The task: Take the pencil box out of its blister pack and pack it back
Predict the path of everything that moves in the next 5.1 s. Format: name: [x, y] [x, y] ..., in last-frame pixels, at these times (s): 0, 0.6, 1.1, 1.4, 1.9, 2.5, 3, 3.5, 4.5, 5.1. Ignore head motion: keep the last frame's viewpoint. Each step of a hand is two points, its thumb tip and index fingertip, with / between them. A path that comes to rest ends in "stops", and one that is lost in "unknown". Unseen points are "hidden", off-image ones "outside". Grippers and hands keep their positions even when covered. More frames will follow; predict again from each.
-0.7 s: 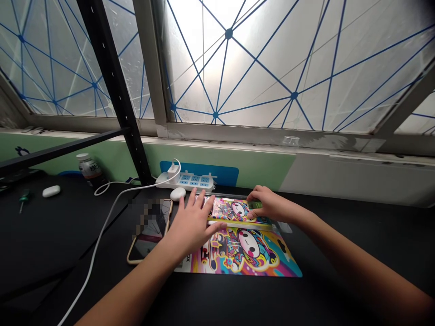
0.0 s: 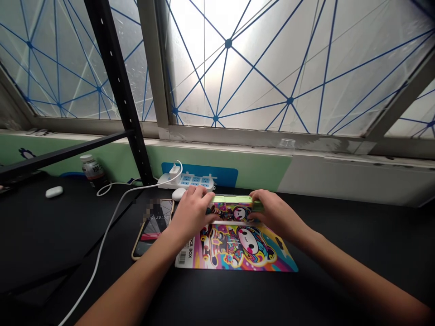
colorful cartoon pencil box with green interior: [230, 207] [240, 257] [246, 257] [252, 262] [252, 252] [250, 248] [248, 251] [246, 248] [250, 252] [248, 244]
left hand: [215, 213]/[215, 195] [213, 279]/[226, 257] [210, 280]/[214, 232] [214, 287]/[203, 217] [212, 254]/[198, 214] [214, 253]/[206, 218] [215, 269]/[204, 214] [216, 267]/[198, 209] [202, 249]/[205, 222] [217, 260]/[204, 211]
right hand: [252, 213]/[251, 204] [285, 276]/[267, 267] [285, 280]/[273, 250] [286, 227]/[281, 234] [311, 271]/[281, 240] [289, 243]/[286, 241] [249, 239]/[248, 234] [244, 229]/[248, 228] [300, 275]/[284, 233] [294, 260]/[286, 225]

